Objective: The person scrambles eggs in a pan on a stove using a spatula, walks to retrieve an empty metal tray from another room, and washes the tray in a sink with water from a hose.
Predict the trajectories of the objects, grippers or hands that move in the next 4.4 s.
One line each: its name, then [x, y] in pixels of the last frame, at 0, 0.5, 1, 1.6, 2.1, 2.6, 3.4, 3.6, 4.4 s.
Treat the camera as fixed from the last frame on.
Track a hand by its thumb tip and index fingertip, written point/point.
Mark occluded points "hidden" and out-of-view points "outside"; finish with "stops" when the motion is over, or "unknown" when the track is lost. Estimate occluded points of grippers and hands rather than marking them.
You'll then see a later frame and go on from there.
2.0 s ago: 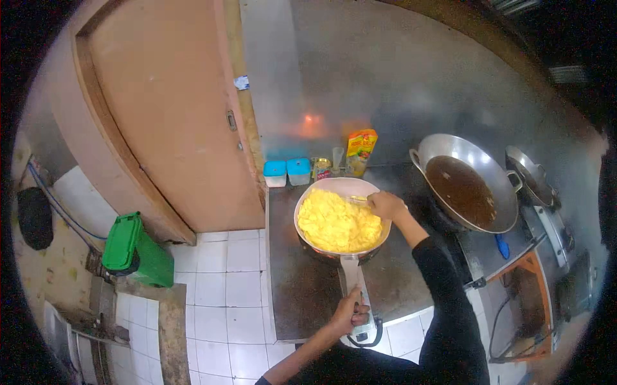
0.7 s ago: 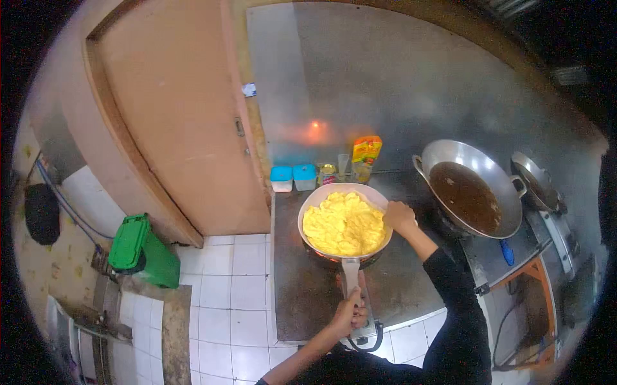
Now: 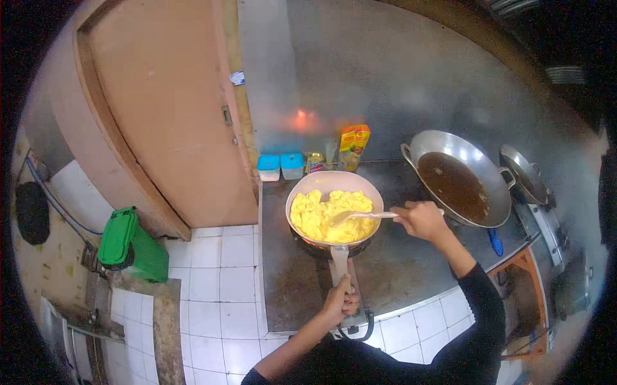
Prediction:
pale pink spatula: [380, 215] [357, 213] [381, 188] [317, 182] [365, 208] [372, 206] [339, 204] [330, 218] [353, 226]
right hand: [399, 221]/[398, 211] [360, 217]/[362, 220] [388, 198]/[395, 196] [328, 172]/[330, 171] [383, 211]/[383, 209] [392, 205]/[396, 198] [348, 216]/[349, 217] [341, 230]/[342, 230] [361, 239]/[364, 238]

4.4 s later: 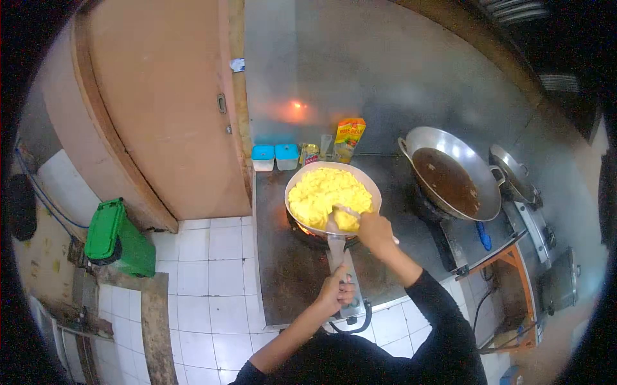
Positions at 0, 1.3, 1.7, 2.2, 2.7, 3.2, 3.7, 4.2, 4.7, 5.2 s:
pale pink spatula: [356, 215] [377, 207] [353, 193] [381, 211] [373, 194] [388, 197] [360, 171] [367, 181] [386, 191] [351, 178]
right hand: [363, 227]/[366, 227] [386, 213]/[387, 211] [368, 201]/[364, 193] [392, 216]/[395, 217] [387, 198]/[380, 190] [403, 209]/[400, 197] [373, 170]/[368, 163] [390, 176]/[377, 172] [395, 199]/[396, 201] [366, 182]/[366, 182]

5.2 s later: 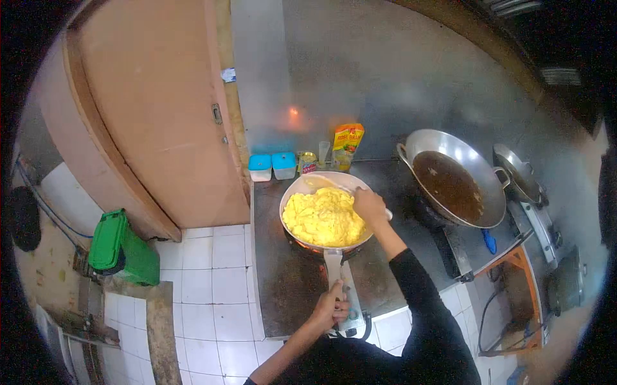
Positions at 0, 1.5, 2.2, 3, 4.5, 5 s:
pale pink spatula: [347, 191] [370, 197] [354, 220] [372, 175] [374, 185] [360, 214]
left hand: [339, 282]/[344, 298] [338, 282]/[345, 297] [346, 282]/[353, 295] [345, 280]/[352, 293] [352, 284]/[356, 299] [348, 281]/[356, 295]
right hand: [362, 194]/[362, 194] [380, 195]/[383, 193] [359, 226]/[362, 224] [386, 168]/[389, 168] [380, 179]/[383, 180] [371, 212]/[373, 212]

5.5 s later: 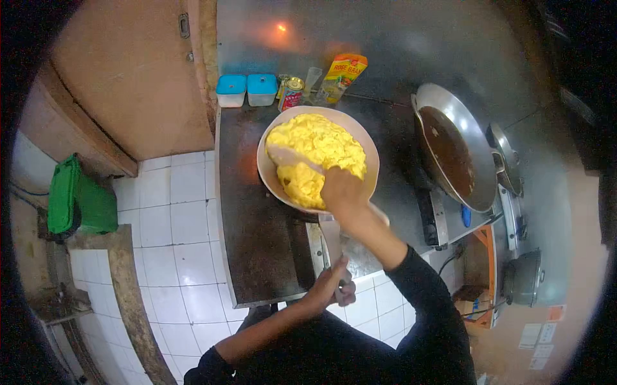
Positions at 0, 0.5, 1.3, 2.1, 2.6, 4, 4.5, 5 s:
pale pink spatula: [318, 169] [386, 207] [333, 169] [379, 155] [368, 174] [373, 151] [341, 133] [354, 183]
left hand: [345, 259]/[346, 280] [346, 264]/[350, 281] [343, 265]/[347, 280] [343, 264]/[348, 279] [347, 264]/[350, 277] [330, 303]/[329, 304] [333, 304]/[328, 308] [327, 313]/[319, 311]
right hand: [333, 181]/[334, 184] [421, 219]/[420, 218] [339, 182]/[340, 166] [387, 161]/[391, 158] [377, 184]/[377, 179] [379, 154]/[378, 159] [354, 134]/[349, 127] [372, 189]/[370, 181]

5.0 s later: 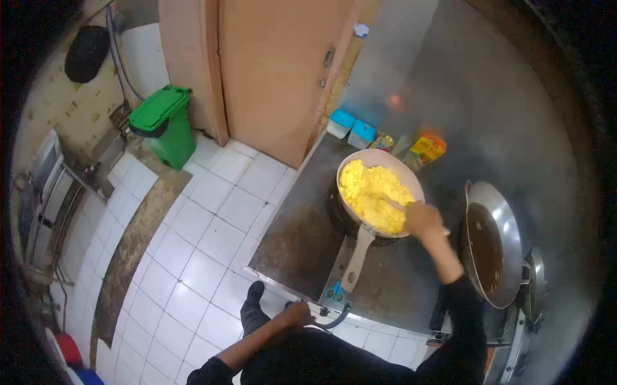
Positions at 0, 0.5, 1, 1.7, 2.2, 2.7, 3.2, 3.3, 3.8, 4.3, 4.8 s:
pale pink spatula: [399, 207] [431, 197] [385, 158] [407, 192] [385, 226] [397, 207] [385, 213] [407, 220] [421, 217] [399, 216] [431, 224]
left hand: [315, 321]/[309, 317] [365, 255]/[368, 266] [366, 258]/[358, 264] [366, 258]/[361, 267] [372, 263]/[365, 271] [369, 262]/[364, 267] [370, 263]/[367, 268] [370, 264]/[367, 268] [371, 260]/[363, 272] [372, 262]/[365, 267] [367, 259]/[361, 267]
right hand: [409, 216]/[410, 212] [440, 204]/[441, 203] [396, 155]/[404, 158] [416, 200]/[418, 201] [394, 237]/[397, 238] [403, 219]/[401, 222] [392, 227]/[395, 227] [418, 232]/[418, 234] [425, 212]/[431, 222] [392, 234]/[399, 232] [446, 241]/[444, 230]

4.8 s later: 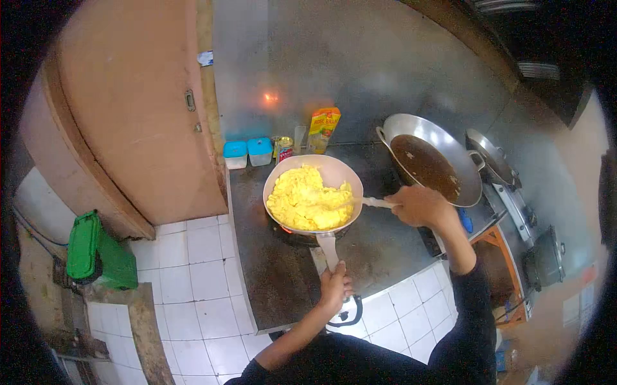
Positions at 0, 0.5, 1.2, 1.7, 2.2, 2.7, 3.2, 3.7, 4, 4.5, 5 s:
pale pink spatula: [375, 202] [349, 199] [374, 194] [361, 201] [372, 199] [352, 169] [361, 166] [329, 158] [333, 160] [372, 183] [356, 179]
left hand: [343, 262]/[343, 271] [337, 266]/[336, 275] [338, 265]/[336, 276] [321, 271]/[318, 280] [335, 267]/[333, 275] [337, 265]/[333, 273] [326, 265]/[322, 274] [316, 261]/[313, 268] [302, 258]/[301, 266] [305, 259]/[301, 267] [315, 263]/[311, 272]
right hand: [397, 208]/[388, 198] [361, 210]/[359, 204] [388, 196]/[388, 196] [373, 214]/[366, 197] [392, 216]/[380, 195] [361, 171]/[356, 166] [385, 165]/[370, 160] [340, 150]/[340, 150] [349, 160]/[343, 156] [402, 187]/[389, 178] [372, 180]/[373, 180]

